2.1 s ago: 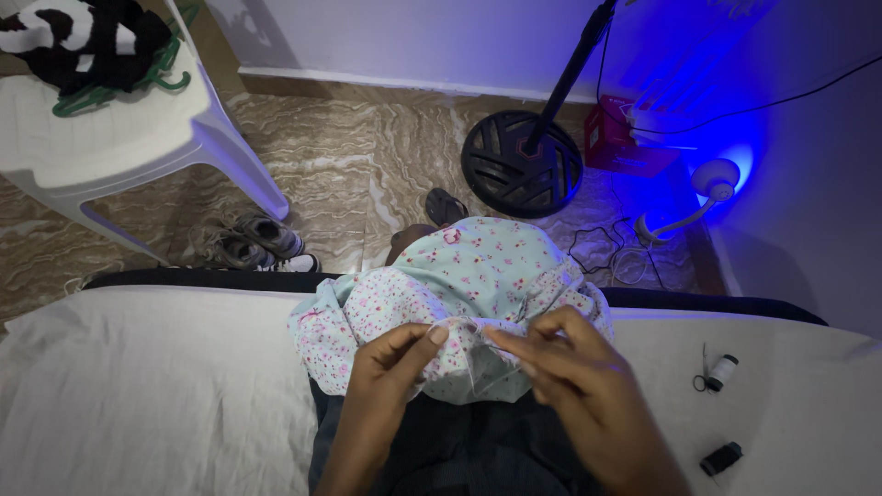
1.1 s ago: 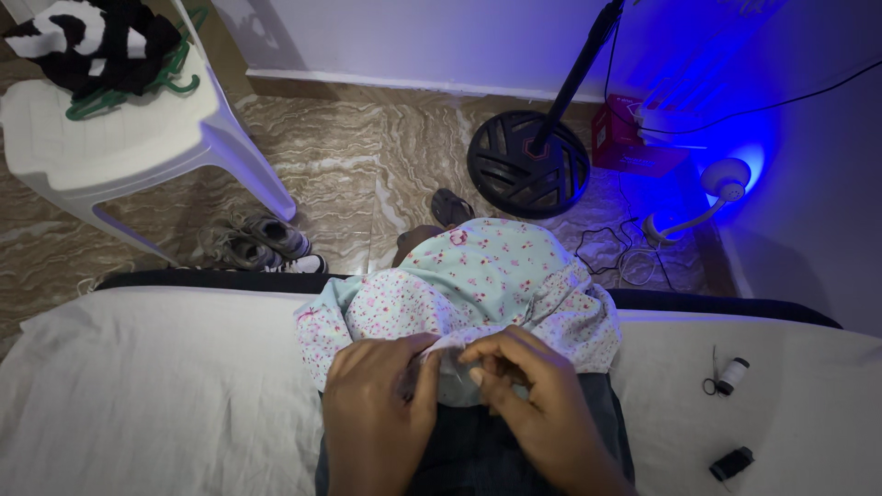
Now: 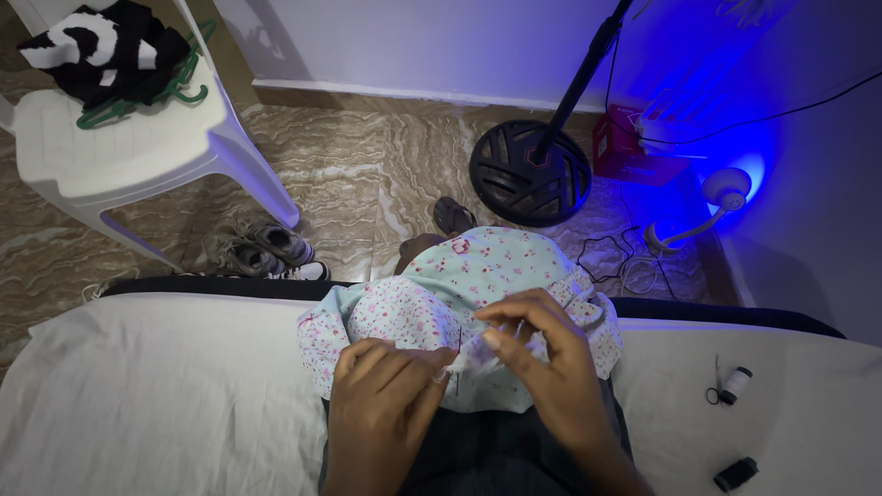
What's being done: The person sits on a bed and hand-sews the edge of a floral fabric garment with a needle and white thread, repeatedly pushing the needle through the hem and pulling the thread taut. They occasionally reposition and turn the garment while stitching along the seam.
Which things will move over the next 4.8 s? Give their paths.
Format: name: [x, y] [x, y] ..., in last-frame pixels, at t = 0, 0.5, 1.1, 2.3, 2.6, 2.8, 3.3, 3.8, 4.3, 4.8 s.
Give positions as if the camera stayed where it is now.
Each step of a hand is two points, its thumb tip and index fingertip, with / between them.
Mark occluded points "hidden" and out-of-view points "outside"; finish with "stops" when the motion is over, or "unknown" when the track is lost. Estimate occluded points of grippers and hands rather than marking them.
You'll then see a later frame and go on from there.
sewing needle with white thread: [459, 344] [498, 312] [459, 362] [468, 384] [540, 312] [685, 246] [466, 368] [640, 253] [470, 369] [516, 338]
left hand: [444, 377]/[447, 355] [455, 380]/[459, 360] [455, 390]/[460, 367] [441, 408]/[450, 385] [437, 407]/[443, 385] [434, 408]/[439, 382] [443, 401]/[446, 385] [439, 404]/[440, 388] [441, 402]/[441, 386] [431, 369]/[428, 362]
right hand: [493, 343]/[486, 324] [544, 289]/[533, 288] [467, 358]/[459, 362] [480, 400]/[475, 373] [560, 307]/[553, 298] [687, 244]/[698, 235] [483, 386]/[471, 358] [646, 257]/[652, 244] [482, 377]/[480, 364] [491, 396]/[488, 350]

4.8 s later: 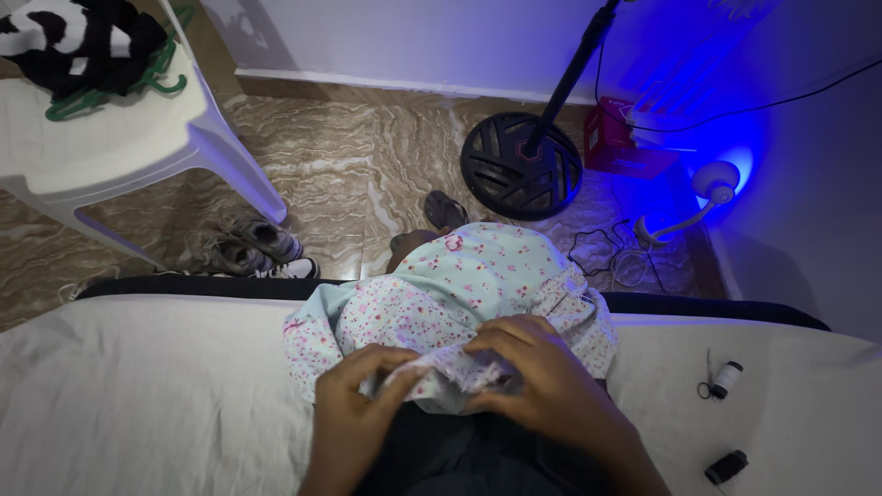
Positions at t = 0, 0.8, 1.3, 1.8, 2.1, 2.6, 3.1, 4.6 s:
floral mint and white garment: [452, 309] [457, 313] [467, 318] [458, 319] [452, 322] [455, 318] stops
sewing needle with white thread: [504, 339] [564, 296] [568, 287] [452, 387] [442, 397] [424, 398] [420, 394] [410, 404]
left hand: [417, 372]/[414, 365] [394, 402]/[384, 366] [356, 308]/[349, 295] [319, 360]/[336, 352] [359, 379]/[388, 369] [398, 402]/[400, 406] [401, 403]/[403, 407] [406, 411]/[403, 407]
right hand: [479, 399]/[475, 351] [587, 306]/[577, 308] [578, 307]/[573, 303] [472, 423]/[462, 401] [479, 423]/[457, 402] [456, 408]/[440, 393] [454, 407]/[439, 391] [436, 416]/[423, 398]

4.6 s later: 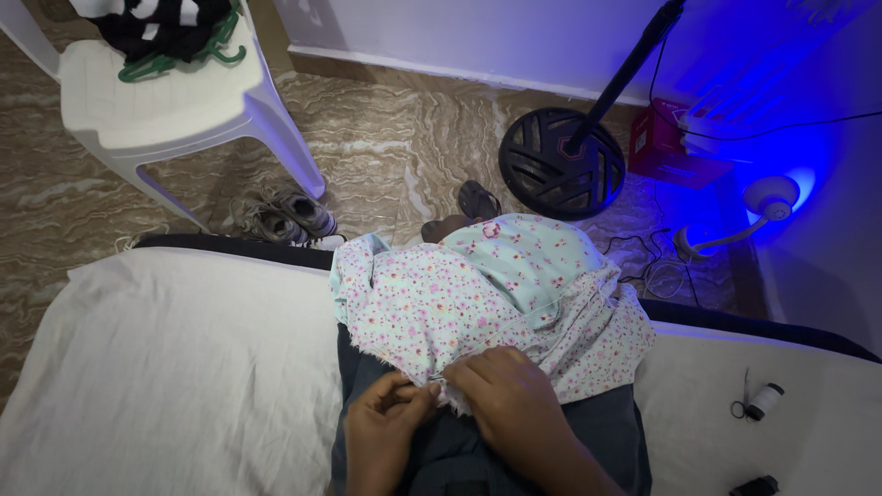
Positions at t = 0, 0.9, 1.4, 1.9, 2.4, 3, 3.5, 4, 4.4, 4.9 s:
sewing needle with white thread: [438, 380] [444, 373] [491, 341] [479, 348] [592, 337] [492, 360] [703, 316] [488, 357] [548, 341] [672, 337]
left hand: [431, 388]/[428, 384] [437, 395]/[434, 385] [441, 352]/[443, 368] [463, 359]/[471, 367] [446, 348]/[449, 358] [466, 352]/[475, 362] [440, 336]/[447, 349] [451, 345]/[460, 355] [444, 341]/[452, 353] [440, 335]/[451, 345]
right hand: [463, 395]/[452, 377] [461, 397]/[455, 391] [507, 356]/[500, 337] [487, 363]/[489, 350] [768, 310]/[735, 318] [499, 384]/[508, 360] [787, 319]/[813, 320] [496, 382]/[509, 355] [573, 350]/[582, 335] [720, 338]/[734, 339]

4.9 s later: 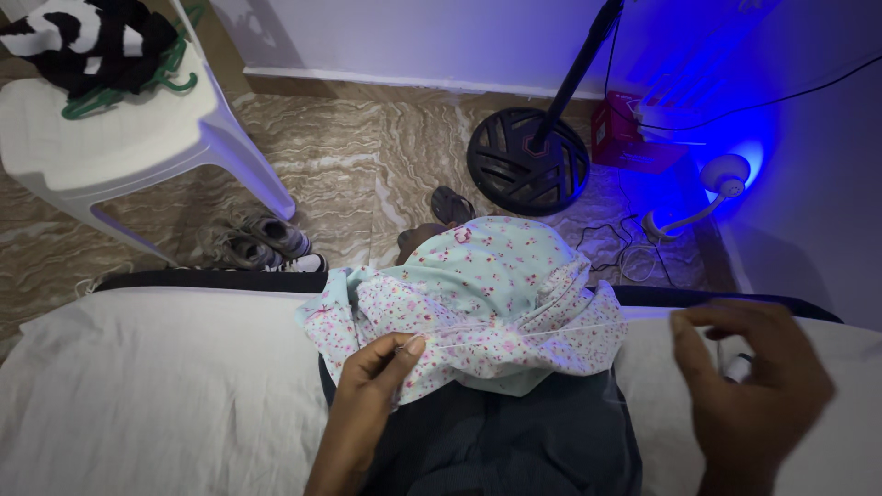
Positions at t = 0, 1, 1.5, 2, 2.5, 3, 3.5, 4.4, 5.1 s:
sewing needle with white thread: [634, 320] [466, 368] [462, 367] [458, 374] [454, 377] [453, 368] [462, 354] [456, 354] [580, 279]
left hand: [417, 343]/[429, 351] [425, 347]/[437, 357] [433, 350]/[443, 352] [436, 371]/[436, 350] [439, 375]/[437, 354] [433, 374]/[432, 345] [440, 380]/[439, 358] [447, 383]/[449, 356] [435, 400]/[450, 373]
right hand: [677, 317]/[689, 316] [479, 383]/[459, 352] [479, 382]/[459, 351] [471, 382]/[464, 376] [468, 381]/[456, 368] [468, 371]/[484, 363] [488, 354]/[495, 337] [468, 361]/[467, 353] [603, 273]/[593, 268]

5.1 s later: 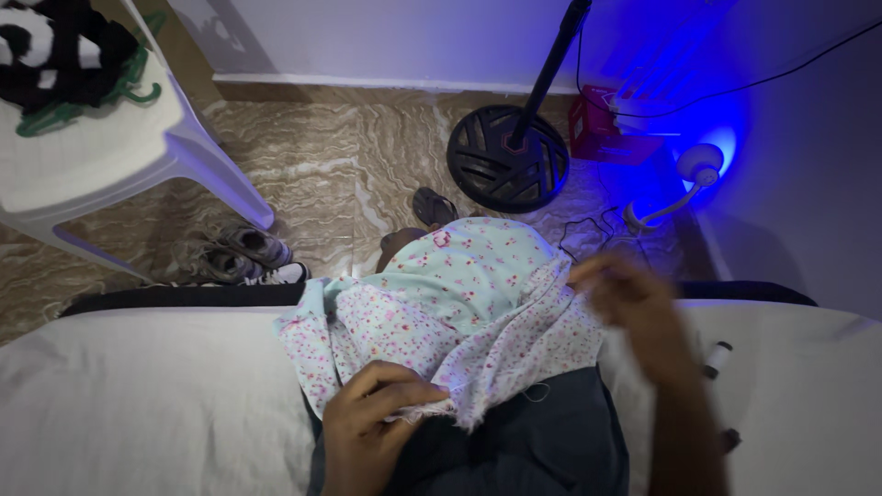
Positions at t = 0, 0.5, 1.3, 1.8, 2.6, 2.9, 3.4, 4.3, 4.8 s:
floral mint and white garment: [444, 314] [436, 316] [444, 314] [448, 319] [449, 312] [450, 310] [464, 305] [450, 314] [451, 314]
sewing needle with white thread: [565, 287] [481, 365] [470, 373] [620, 254] [480, 335] hidden hidden [440, 392] [436, 391]
left hand: [421, 415]/[436, 388] [426, 419]/[434, 396] [423, 420]/[434, 396] [419, 420]/[432, 395] [412, 382]/[415, 388] [412, 353]/[410, 336] [356, 357]/[402, 365] [427, 401]/[431, 395] [420, 398]/[422, 391]
right hand: [588, 281]/[578, 276] [515, 352]/[505, 347] [491, 367]/[479, 356] [626, 270]/[628, 245] [483, 363]/[490, 357] [512, 326]/[520, 316] [456, 410]/[456, 391] [461, 402]/[452, 386] [457, 401]/[451, 387]

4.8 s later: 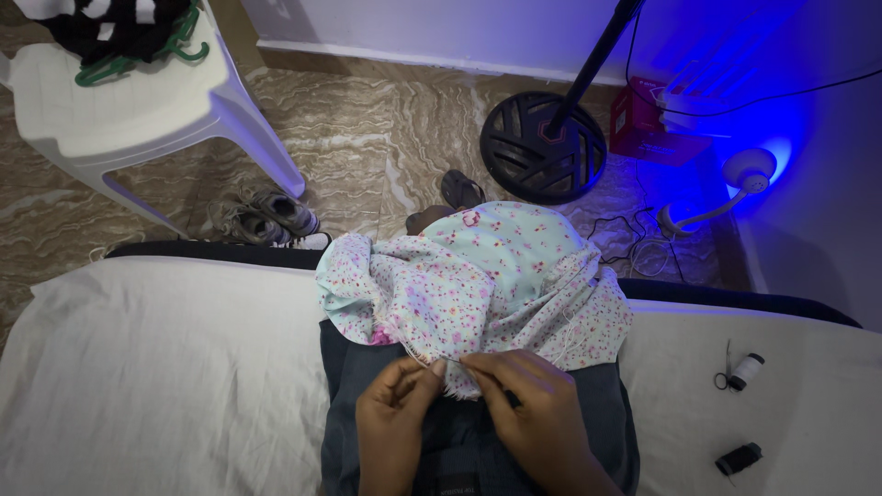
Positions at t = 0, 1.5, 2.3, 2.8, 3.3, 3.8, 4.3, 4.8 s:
floral mint and white garment: [474, 289] [473, 288] [477, 285] [501, 276] [500, 282] [480, 284] [475, 286] [477, 273]
sewing needle with white thread: [455, 362] [447, 362] [440, 363] [450, 336] [453, 341] [469, 319] [502, 283] [448, 329]
left hand: [436, 370]/[438, 363] [436, 374]/[429, 358] [428, 373]/[421, 360] [410, 367]/[408, 327] [446, 383]/[444, 325] [431, 326]/[430, 332] [438, 331]/[431, 320] [452, 342]/[445, 311]
right hand: [474, 375]/[470, 360] [465, 380]/[464, 364] [454, 368]/[458, 357] [469, 335]/[471, 306] [462, 369]/[448, 323] [505, 316]/[480, 293] [506, 293]/[504, 275] [466, 352]/[464, 331]

